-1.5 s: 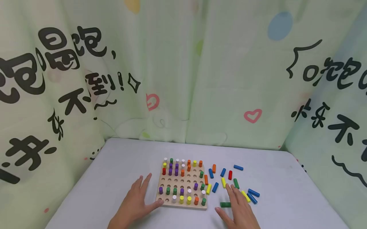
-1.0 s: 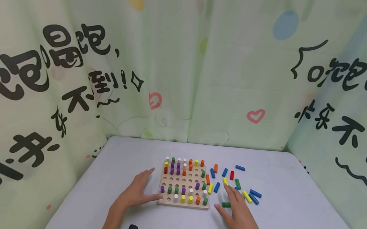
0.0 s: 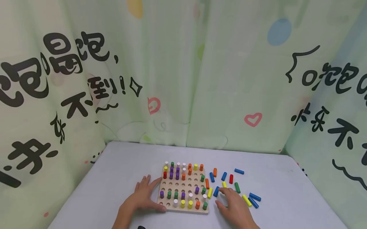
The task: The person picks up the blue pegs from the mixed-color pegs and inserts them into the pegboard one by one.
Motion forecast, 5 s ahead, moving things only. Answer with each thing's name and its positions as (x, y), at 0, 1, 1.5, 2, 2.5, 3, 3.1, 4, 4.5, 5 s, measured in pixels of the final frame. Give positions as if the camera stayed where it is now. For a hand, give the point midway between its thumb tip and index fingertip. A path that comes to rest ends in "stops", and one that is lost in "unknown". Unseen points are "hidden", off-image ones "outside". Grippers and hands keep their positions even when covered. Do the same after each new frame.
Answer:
blue peg: (216, 191) (217, 194) (219, 196) (220, 195) (214, 187) (205, 181) (203, 181) (187, 180) (180, 181) (173, 183)
right hand: (220, 195) (217, 195) (219, 195) (220, 194) (217, 186) (209, 182) (207, 181) (192, 180) (184, 181) (178, 181)

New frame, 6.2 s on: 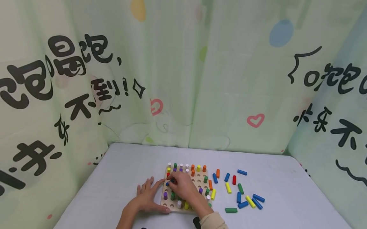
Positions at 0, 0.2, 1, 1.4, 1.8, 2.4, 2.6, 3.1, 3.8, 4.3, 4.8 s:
right hand: (173, 180) (172, 179) (174, 179) (178, 182) (186, 182) (198, 180) (202, 180) (211, 180) (222, 185) (229, 189) (237, 196)

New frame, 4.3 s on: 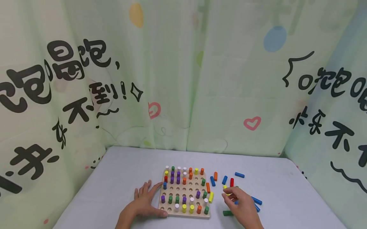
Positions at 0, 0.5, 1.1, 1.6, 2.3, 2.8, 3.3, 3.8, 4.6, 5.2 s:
blue peg: (241, 207) (241, 207) (241, 207) (241, 207) (240, 208) (239, 207) (237, 202) (230, 198) (218, 191) (206, 188)
right hand: (227, 192) (235, 198) (242, 203) (243, 203) (242, 205) (241, 206) (239, 201) (232, 197) (221, 190) (210, 187)

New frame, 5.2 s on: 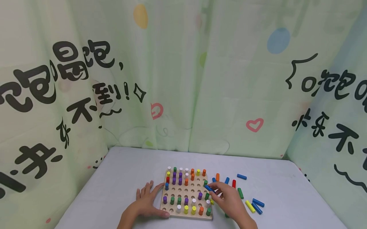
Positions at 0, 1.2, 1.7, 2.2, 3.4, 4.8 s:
blue peg: (209, 189) (192, 189) (187, 188) (181, 187) (174, 188) (174, 187)
right hand: (212, 188) (195, 188) (190, 187) (186, 187) (179, 183) (188, 181)

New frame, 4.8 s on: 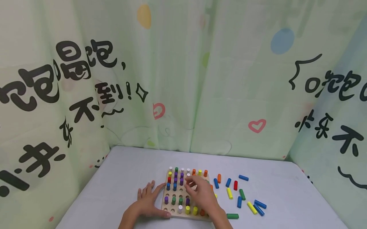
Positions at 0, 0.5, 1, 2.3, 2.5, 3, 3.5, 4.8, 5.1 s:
blue peg: (216, 183) (216, 183) (216, 183) (216, 182) (216, 182) (216, 183) (217, 183) (210, 175) (206, 177)
right hand: (190, 181) (200, 177) (210, 174) (221, 184) (221, 184) (222, 185) (223, 185) (218, 178) (213, 179)

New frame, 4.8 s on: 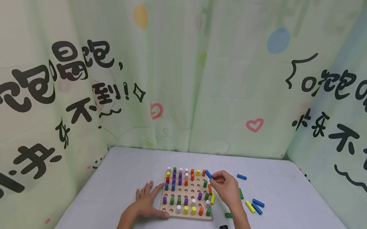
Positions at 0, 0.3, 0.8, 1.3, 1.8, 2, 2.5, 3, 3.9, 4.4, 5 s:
blue peg: (209, 175) (204, 177) (192, 181) (186, 188) (182, 189) stops
right hand: (216, 177) (211, 179) (199, 182) (194, 185) (189, 185) (188, 184) (186, 183) (187, 184) (196, 186) (204, 186) (215, 187)

